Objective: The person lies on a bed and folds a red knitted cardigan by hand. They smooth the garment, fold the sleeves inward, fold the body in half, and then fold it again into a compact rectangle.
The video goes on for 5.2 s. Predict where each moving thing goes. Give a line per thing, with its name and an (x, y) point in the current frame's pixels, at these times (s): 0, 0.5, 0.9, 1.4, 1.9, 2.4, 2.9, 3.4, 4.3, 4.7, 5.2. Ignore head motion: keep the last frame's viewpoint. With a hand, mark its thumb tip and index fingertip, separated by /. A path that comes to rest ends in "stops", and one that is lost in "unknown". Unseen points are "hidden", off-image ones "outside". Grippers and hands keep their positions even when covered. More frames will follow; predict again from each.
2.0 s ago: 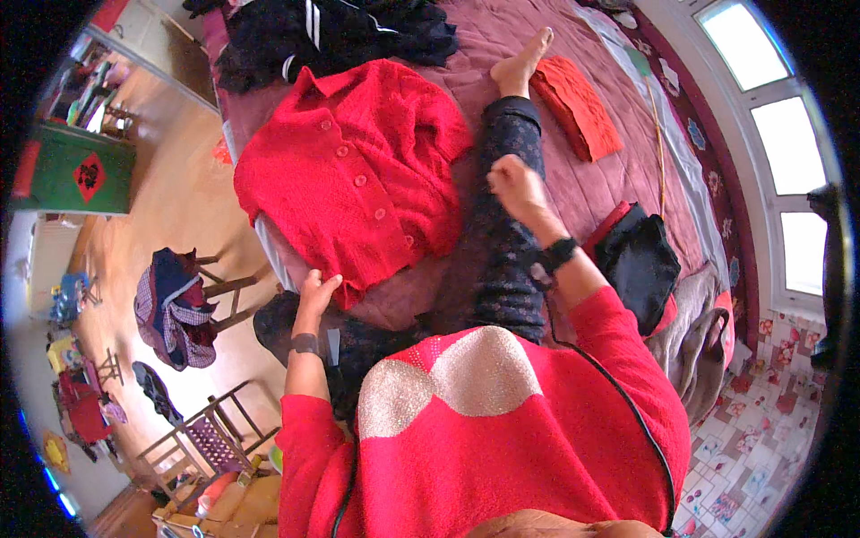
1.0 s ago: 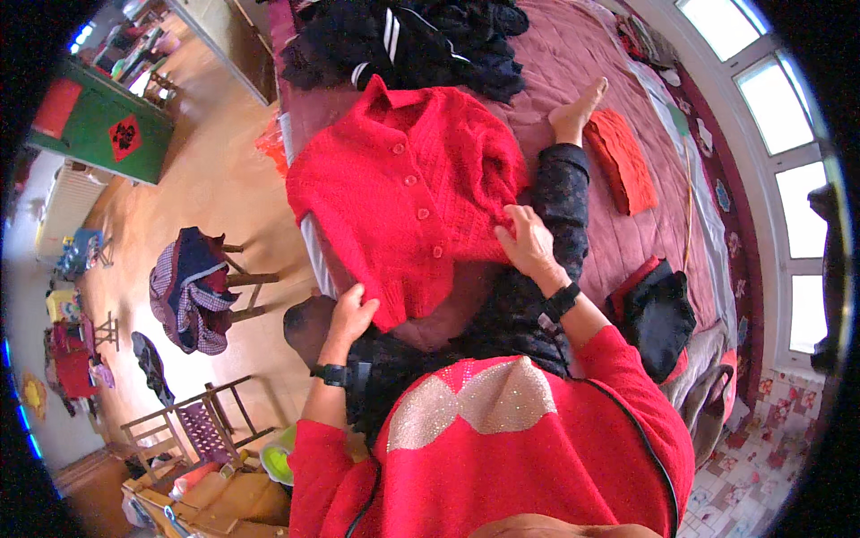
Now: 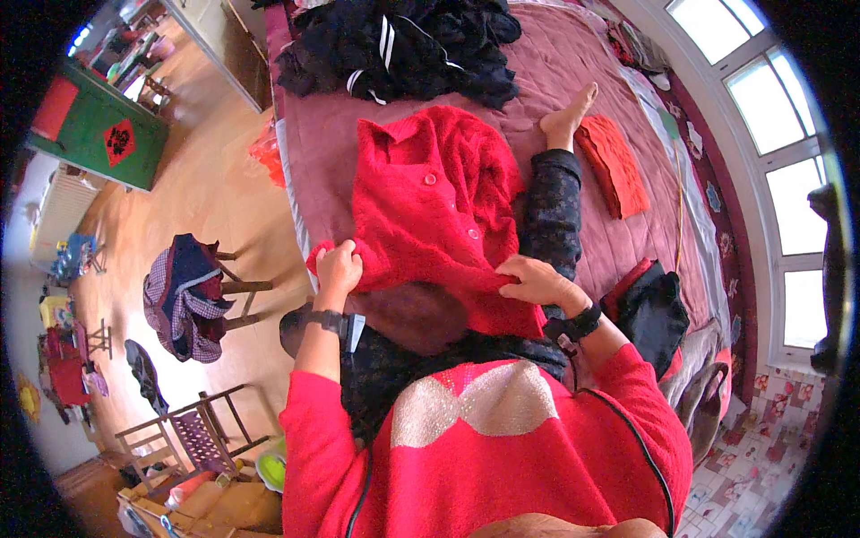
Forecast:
red knitted cardigan: (439, 208) (458, 220) (466, 241) (471, 247) (464, 243) (416, 143) (408, 121) (410, 162) (414, 193) stops
left hand: (357, 254)/(351, 251) (452, 292)/(451, 293) (383, 206)/(382, 197) (430, 206)/(422, 212) (241, 170)/(268, 153) (189, 59)/(196, 55) (256, 168)/(271, 166) (337, 239)/(342, 241) (344, 273)/(330, 262) (322, 231)/(313, 226) (308, 193)/(296, 200)
right hand: (502, 288)/(495, 269) (452, 301)/(440, 291) (506, 345)/(480, 331) (548, 340)/(530, 328) (642, 226)/(635, 198) (601, 47)/(602, 39) (560, 170)/(557, 165) (511, 242)/(510, 237) (513, 237)/(508, 224) (483, 254)/(482, 232) (485, 256)/(482, 231)

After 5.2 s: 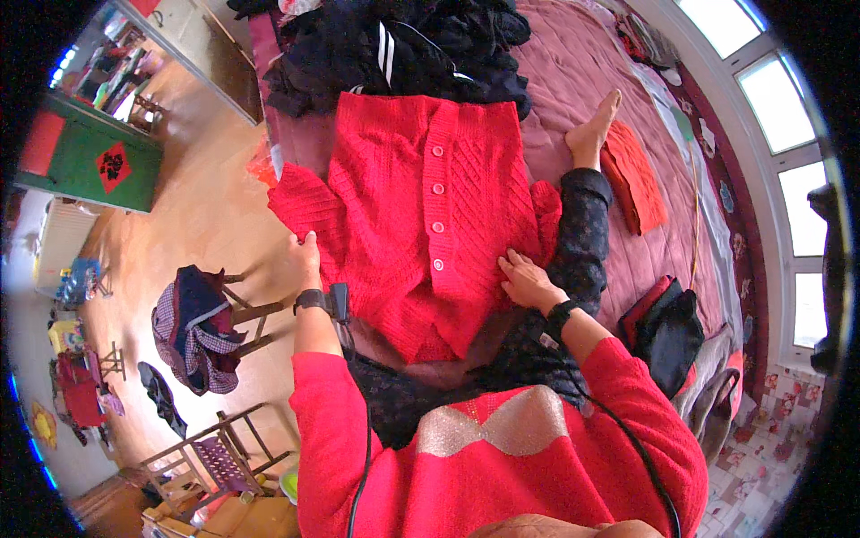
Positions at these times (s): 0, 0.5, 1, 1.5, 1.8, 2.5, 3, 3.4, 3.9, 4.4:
left hand: (313, 227)/(301, 232) (280, 259)/(267, 259) (378, 258)/(348, 239) (381, 263)/(352, 242) (382, 266)/(353, 244) (380, 262)/(351, 242) (374, 267)/(355, 248) (424, 321)/(406, 298) (367, 304)/(370, 298) (375, 299)/(375, 297)
right hand: (503, 283)/(499, 257) (505, 285)/(502, 258) (502, 259)/(500, 243) (418, 181)/(415, 152) (408, 159)/(408, 131) (513, 158)/(531, 137) (498, 275)/(500, 261) (446, 322)/(455, 299) (475, 296)/(461, 288) (469, 292)/(480, 269)

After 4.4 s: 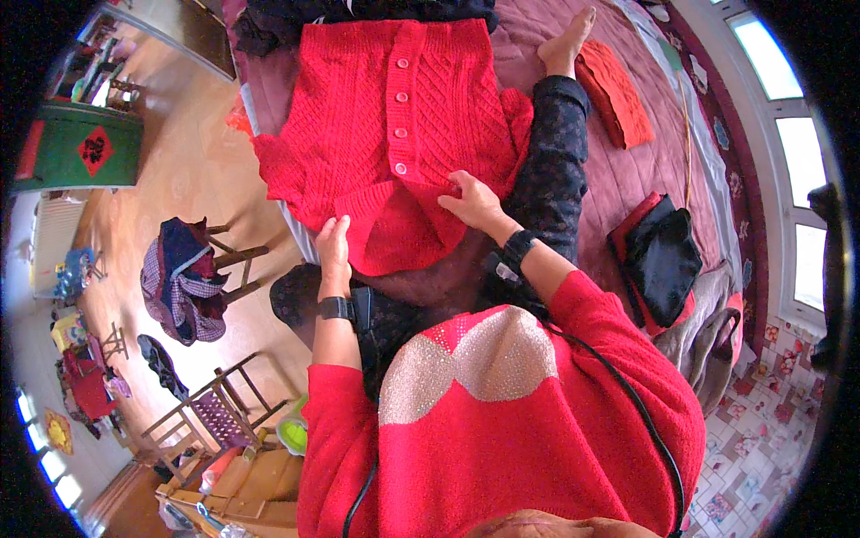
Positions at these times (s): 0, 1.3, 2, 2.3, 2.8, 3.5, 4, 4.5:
left hand: (344, 213)/(346, 213) (363, 239)/(358, 234) (317, 211)/(321, 191) (304, 202)/(318, 184) (294, 190)/(304, 171) (297, 210)/(304, 206) (429, 221)/(417, 207) (406, 216)/(404, 210)
right hand: (440, 200)/(452, 179) (432, 203)/(438, 193) (456, 158)/(442, 152) (461, 153)/(453, 146) (484, 149)/(485, 149) (465, 187)/(467, 190) (461, 184)/(462, 186) (454, 194)/(452, 195)

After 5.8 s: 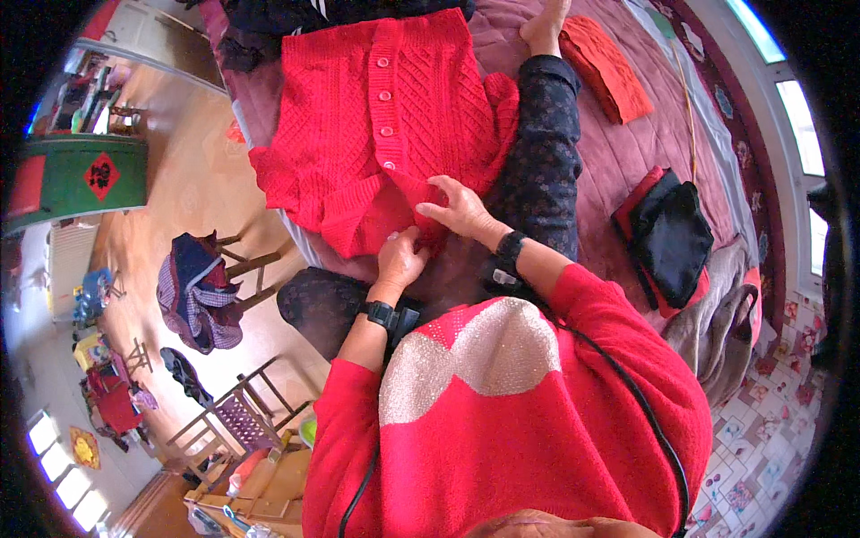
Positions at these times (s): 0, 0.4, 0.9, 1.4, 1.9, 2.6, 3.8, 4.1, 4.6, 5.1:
left hand: (425, 248)/(418, 235) (420, 222)/(415, 213) (418, 202)/(422, 194) (399, 173)/(397, 179) (379, 222)/(372, 214) (333, 226)/(328, 211) (388, 217)/(384, 202) (371, 228)/(364, 215) (273, 203)/(270, 207) (258, 196)/(259, 193)
right hand: (423, 206)/(433, 185) (426, 199)/(426, 195) (430, 190)/(432, 186) (418, 194)/(413, 199) (433, 210)/(431, 206) (446, 222)/(455, 214) (430, 212)/(427, 201) stops

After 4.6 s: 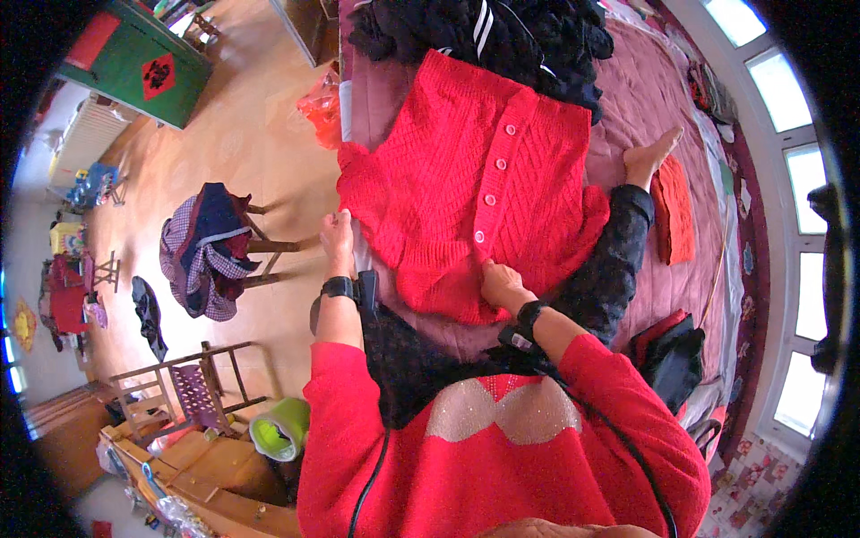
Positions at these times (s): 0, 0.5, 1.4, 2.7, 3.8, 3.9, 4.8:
left hand: (344, 206)/(334, 207) (334, 193)/(334, 189) (413, 191)/(411, 176) (327, 188)/(318, 185) (318, 189)/(312, 191) (326, 175)/(320, 181) (446, 221)/(452, 194)

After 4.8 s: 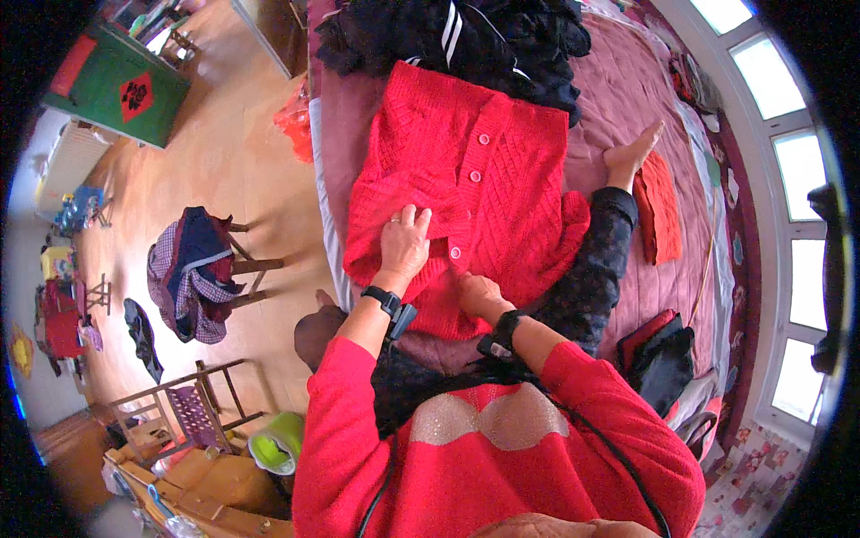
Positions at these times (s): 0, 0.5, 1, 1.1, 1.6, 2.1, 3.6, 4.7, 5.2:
left hand: (423, 238)/(427, 210) (354, 187)/(360, 185) (433, 278)/(437, 253) (401, 270)/(393, 241) (356, 256)/(349, 237) (350, 268)/(347, 240) (445, 116)/(436, 97) (360, 271)/(342, 255) (366, 270)/(354, 260)
right hand: (464, 294)/(466, 287) (460, 287)/(463, 283) (445, 243)/(441, 236) (450, 242)/(444, 236) (475, 226)/(463, 216) (472, 277)/(468, 265) (467, 297)/(456, 290) (483, 274)/(476, 254) (510, 241)/(504, 226)

